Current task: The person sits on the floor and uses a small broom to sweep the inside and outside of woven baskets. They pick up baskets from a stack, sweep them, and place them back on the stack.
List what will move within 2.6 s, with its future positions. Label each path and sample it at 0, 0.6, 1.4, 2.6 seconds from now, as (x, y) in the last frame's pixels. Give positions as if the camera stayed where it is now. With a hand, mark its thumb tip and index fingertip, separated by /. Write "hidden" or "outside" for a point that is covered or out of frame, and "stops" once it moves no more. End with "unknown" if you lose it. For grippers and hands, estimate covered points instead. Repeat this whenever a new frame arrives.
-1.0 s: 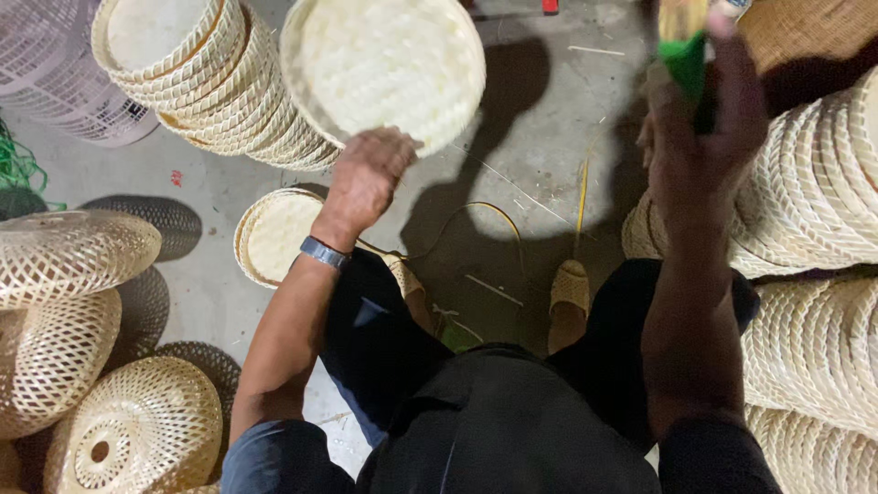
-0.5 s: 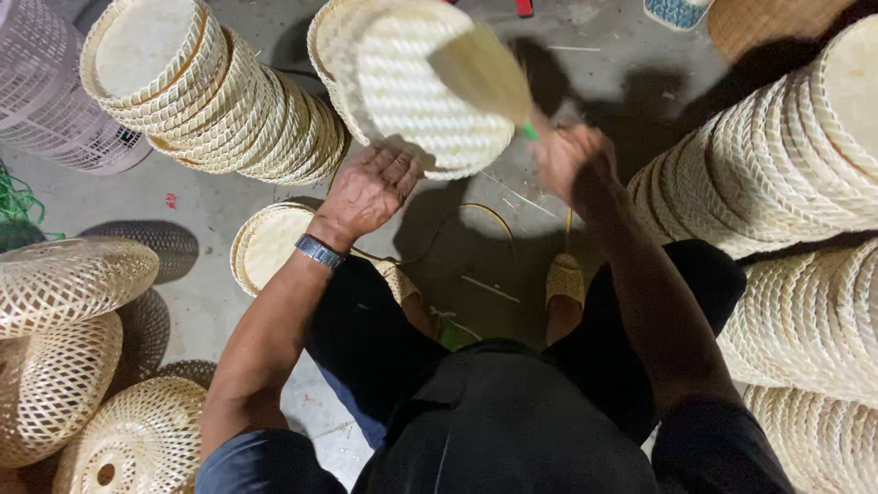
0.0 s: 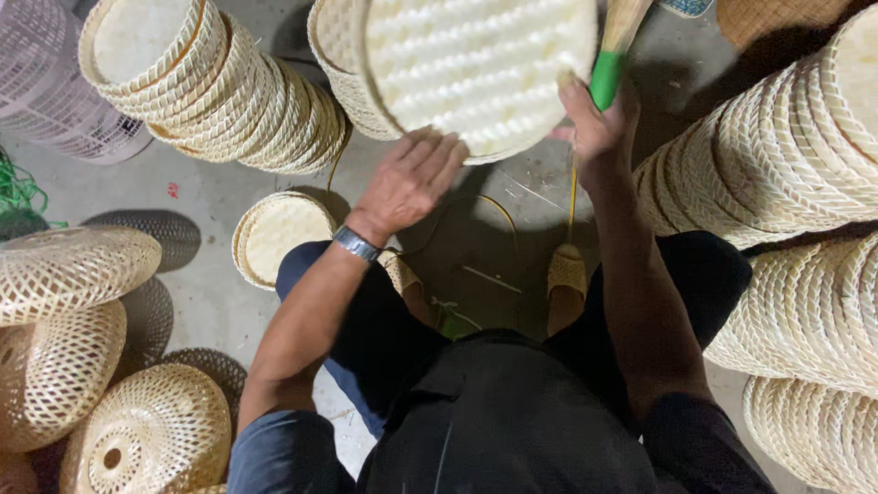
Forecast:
round shallow woven bamboo basket: (477, 58) (465, 97) (496, 108) outside
small straw broom with green handle: (616, 41) (598, 28) (630, 74) hidden
left hand: (442, 173)/(459, 142) (367, 99)/(375, 81) (427, 142)/(400, 107) (851, 151)/outside
right hand: (569, 83)/(575, 81) (568, 78)/(602, 45) (583, 122)/(604, 116) (541, 230)/(538, 215)

